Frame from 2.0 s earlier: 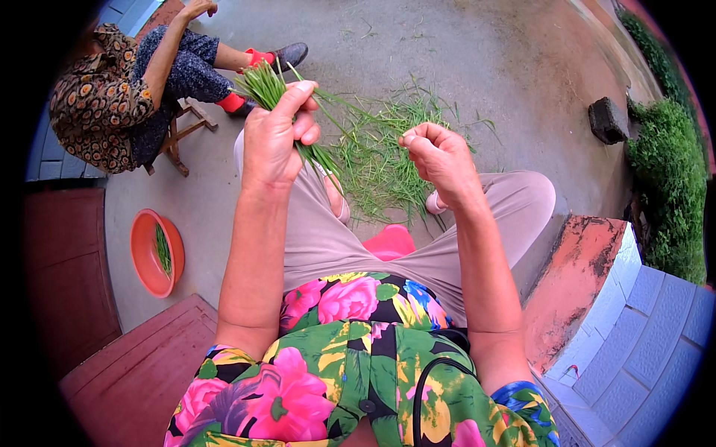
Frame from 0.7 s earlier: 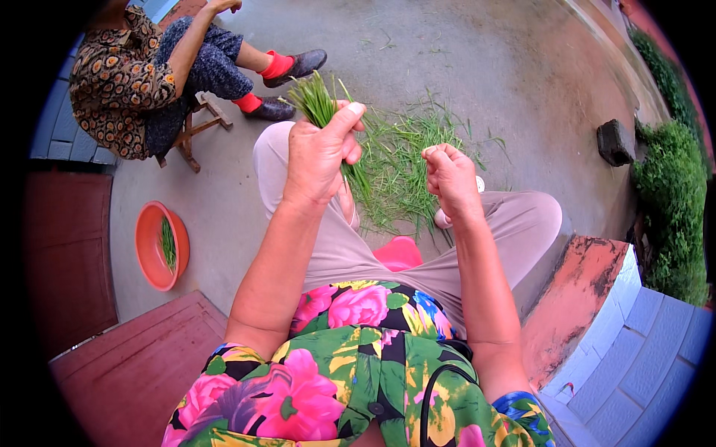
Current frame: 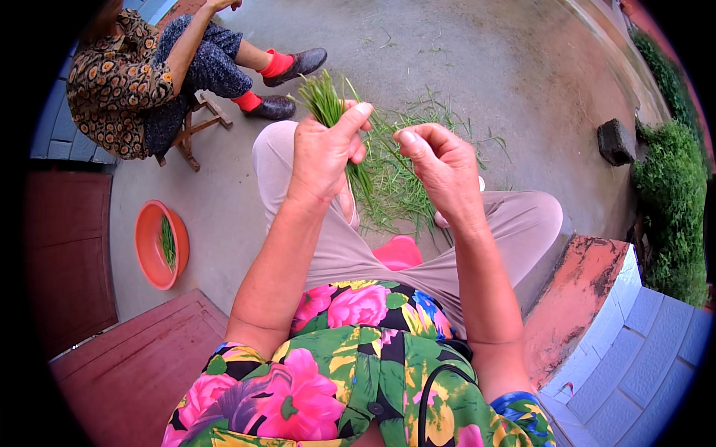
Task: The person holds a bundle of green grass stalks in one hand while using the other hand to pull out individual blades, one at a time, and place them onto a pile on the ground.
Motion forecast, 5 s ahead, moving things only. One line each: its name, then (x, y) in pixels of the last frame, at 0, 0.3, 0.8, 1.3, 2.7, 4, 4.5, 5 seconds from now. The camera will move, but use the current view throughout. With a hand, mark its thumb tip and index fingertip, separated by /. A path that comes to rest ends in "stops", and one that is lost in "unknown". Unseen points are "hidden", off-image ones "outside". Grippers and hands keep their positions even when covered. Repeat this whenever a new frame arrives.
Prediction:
bundle of green grass stalks: (338, 130) (349, 133) (331, 124) (342, 131) (301, 118) (345, 133) (375, 154) (375, 162)
single green grass stalk: (378, 125) (384, 138) (386, 134) (373, 118) (363, 106) (366, 121) hidden hidden
left hand: (366, 107)/(364, 110) (377, 114)/(375, 118) (361, 98)/(357, 105) (369, 107)/(371, 110) (327, 85)/(325, 88) (363, 111)/(373, 118) (401, 139)/(409, 148) (406, 149)/(422, 167)
right hand: (404, 136)/(400, 142) (386, 137)/(388, 140) (395, 145)/(396, 150) (383, 138)/(384, 145) (416, 149)/(412, 155) (409, 132)/(402, 135) (404, 105)/(402, 114) (440, 97)/(436, 102)

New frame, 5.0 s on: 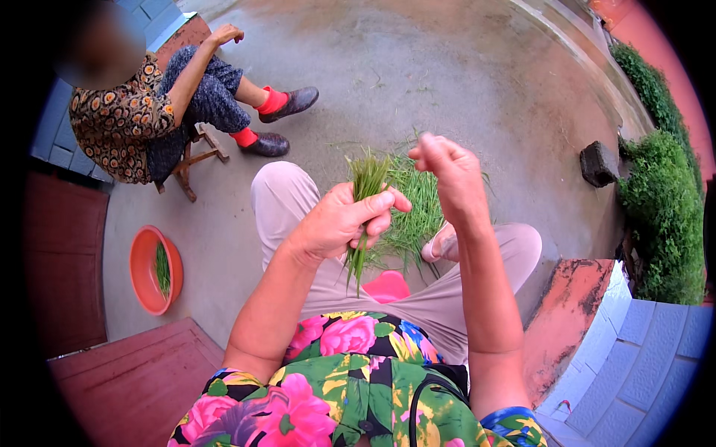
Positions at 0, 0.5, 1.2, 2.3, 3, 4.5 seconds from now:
bundle of green grass stalks: (364, 207) (357, 207) (380, 199) (356, 213) (359, 225) (357, 216)
left hand: (391, 195)/(405, 210) (382, 194)/(379, 214) (398, 195)/(391, 208) (383, 197)/(399, 215) (391, 199)/(396, 219) (387, 202)/(394, 222)
right hand: (421, 146)/(419, 149) (374, 192)/(381, 156) (407, 184)/(416, 174) (425, 130)/(417, 128) (374, 177)/(380, 158) (393, 154)/(394, 148)

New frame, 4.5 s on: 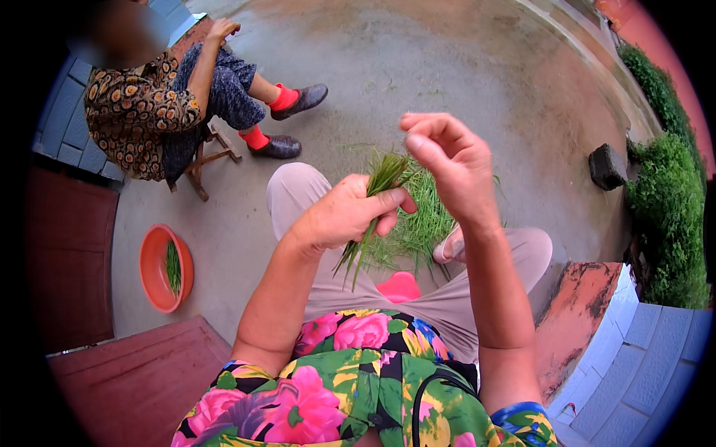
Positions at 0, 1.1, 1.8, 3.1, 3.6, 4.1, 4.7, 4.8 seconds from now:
bundle of green grass stalks: (374, 206) (364, 192) (366, 187) (373, 104) (380, 103) (381, 120) (399, 163) (404, 165)
single green grass stalk: hidden hidden hidden hidden hidden (434, 200) (455, 167) (455, 166)
left hand: (403, 193)/(408, 212) (391, 177)/(400, 204) (392, 177)/(396, 200) (377, 91)/(393, 96) (375, 95)/(389, 102) (392, 104)/(403, 113) (423, 149)/(428, 153) (429, 147)/(433, 151)
right hand: (409, 146)/(409, 142) (395, 148)/(395, 137) (404, 132)/(404, 131) (433, 210)/(431, 213) (421, 208)/(425, 213) (439, 192)/(439, 193) (467, 160)/(459, 152) (465, 160)/(457, 152)

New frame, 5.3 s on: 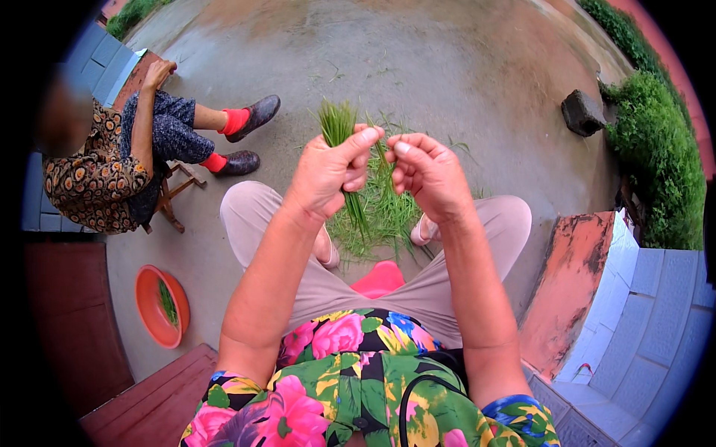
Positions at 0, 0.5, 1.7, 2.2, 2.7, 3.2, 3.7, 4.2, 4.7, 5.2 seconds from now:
bundle of green grass stalks: (345, 162) (330, 159) (318, 185) (317, 188) (308, 186) (298, 186) (285, 192) (272, 185) (277, 187) (286, 188)
single green grass stalk: (380, 156) (365, 151) (340, 194) (347, 164) (336, 184) (328, 184) (319, 186) stops
left hand: (371, 133)/(377, 135) (353, 124)/(360, 129) (349, 166)/(353, 173) (343, 163)/(355, 176) (328, 155)/(342, 163) (310, 150)/(324, 153) (293, 151)/(306, 151) (289, 150)/(298, 150) (297, 156)/(302, 159) (308, 159)/(312, 161)
right hand: (401, 145)/(392, 145) (420, 121)/(415, 120) (381, 140)/(383, 146) (357, 147)/(355, 155) (376, 125)/(372, 145) (338, 181)/(339, 198) (333, 196)/(337, 209) (333, 197)/(335, 205) (354, 183)/(353, 194) (331, 205)/(335, 205)

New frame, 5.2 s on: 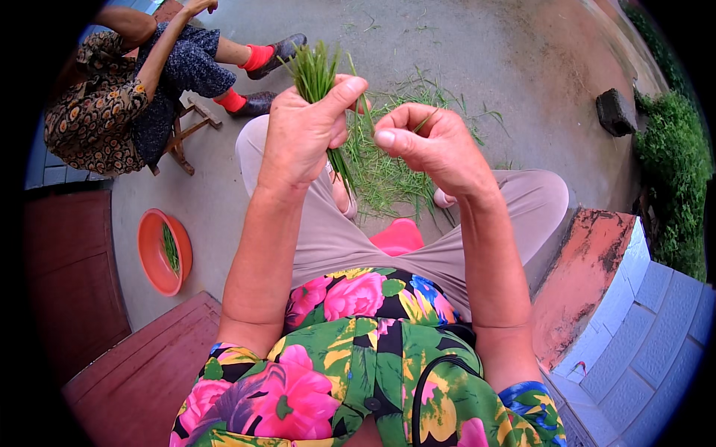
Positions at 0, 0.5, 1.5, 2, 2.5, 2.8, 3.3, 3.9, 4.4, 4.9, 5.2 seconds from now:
bundle of green grass stalks: (324, 112) (328, 117) (341, 135) (323, 127) (324, 130) (322, 122) (310, 113) (299, 115) (289, 113) (386, 119) (350, 139)
single green grass stalk: (368, 117) (378, 112) (367, 147) (366, 118) (380, 131) (380, 131) (370, 121) (356, 102) (316, 102) hidden hidden
left hand: (357, 81)/(359, 86) (362, 89)/(366, 95) (376, 116)/(384, 124) (342, 85)/(356, 94) (341, 88)/(359, 93) (343, 86)/(359, 92) (333, 78)/(345, 79) (317, 79)/(333, 80) (296, 68)/(317, 71) (411, 128)/(411, 116) (376, 112)/(382, 120)
right hand: (381, 136)/(381, 139) (391, 121)/(389, 132) (465, 81)/(465, 93) (402, 117)/(406, 131) (397, 108)/(390, 131) (390, 111)/(383, 133) (373, 134)/(376, 141) (389, 122)/(390, 132) (435, 87)/(385, 111) (418, 84)/(377, 108) (447, 84)/(399, 112)

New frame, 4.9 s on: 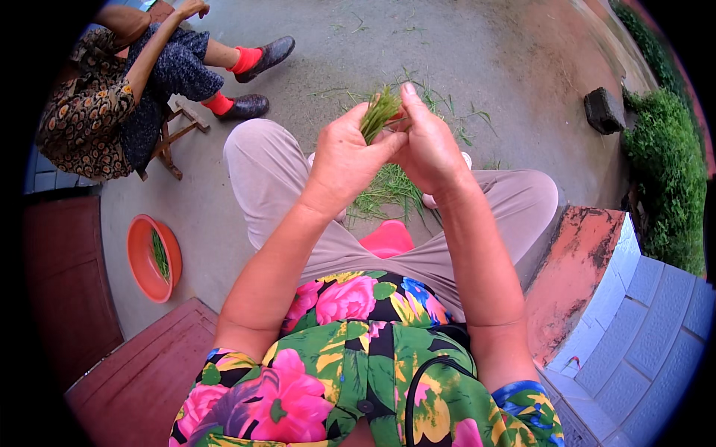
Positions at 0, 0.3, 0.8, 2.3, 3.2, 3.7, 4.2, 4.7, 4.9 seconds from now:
bundle of green grass stalks: (375, 121) (339, 141) (337, 143) (303, 120) (313, 73) (314, 59) (323, 94) (306, 132) (311, 148)
single green grass stalk: hidden hidden hidden hidden hidden hidden (384, 97) (357, 125) (354, 127)
left hand: (400, 129)/(400, 117) (364, 114)/(370, 122) (355, 110)/(373, 119) (315, 80)/(328, 81) (316, 54)/(332, 57) (311, 52)/(325, 54) (340, 72)/(349, 79) (320, 99)/(333, 104) (325, 112)/(337, 120)
right hand: (407, 85)/(365, 110) (436, 85)/(387, 113) (398, 99)/(379, 112) (376, 128)/(374, 136) (391, 173)/(393, 177) (387, 160)/(386, 154) (387, 136)/(386, 113) (370, 178)/(369, 141) (368, 184)/(369, 145)

